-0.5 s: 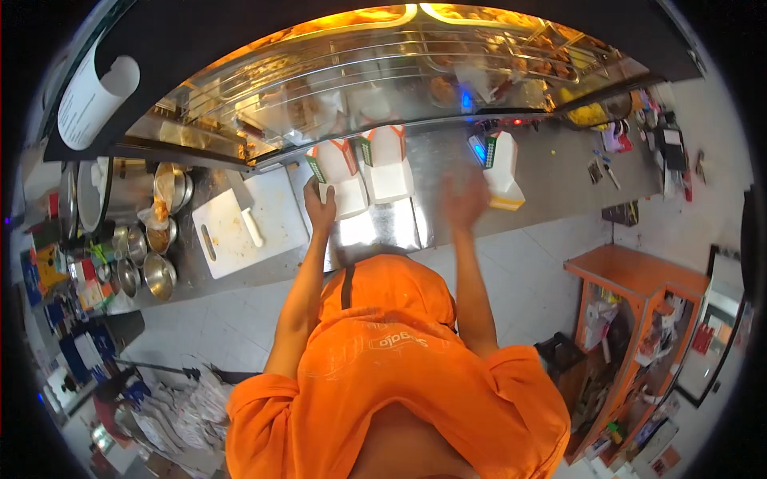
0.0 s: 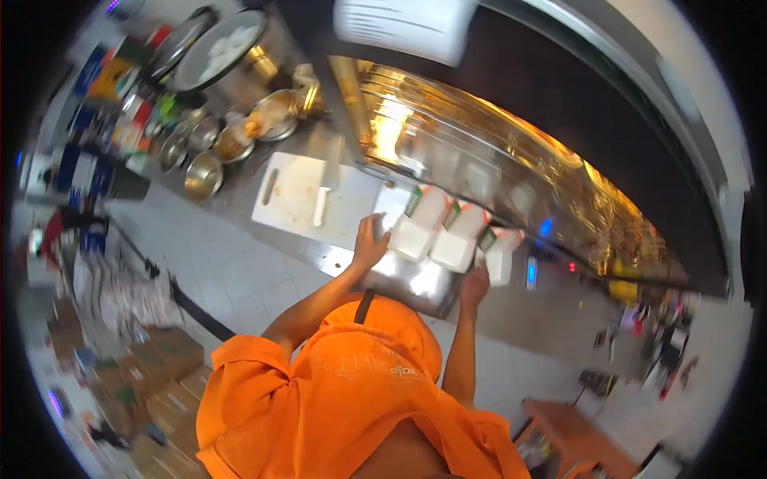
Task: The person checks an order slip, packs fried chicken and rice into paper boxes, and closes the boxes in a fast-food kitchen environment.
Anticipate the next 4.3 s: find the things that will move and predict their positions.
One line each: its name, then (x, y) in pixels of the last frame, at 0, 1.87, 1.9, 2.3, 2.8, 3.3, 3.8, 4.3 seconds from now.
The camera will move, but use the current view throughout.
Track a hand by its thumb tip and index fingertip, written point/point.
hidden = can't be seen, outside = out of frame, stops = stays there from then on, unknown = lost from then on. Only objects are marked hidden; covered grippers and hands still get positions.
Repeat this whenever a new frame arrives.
left hand: (385, 233)/(377, 219) (358, 249)/(354, 246) (357, 251)/(354, 246) (362, 287)/(360, 282) (411, 325)/(409, 318) (394, 374)/(395, 372) (357, 436)/(358, 435) (355, 446)/(355, 445)
right hand: (478, 269)/(482, 263) (361, 217)/(353, 208) (363, 219)/(354, 210) (384, 208)/(366, 193) (437, 250)/(430, 242) (439, 330)/(431, 315) (409, 422)/(407, 407) (307, 426)/(306, 427)

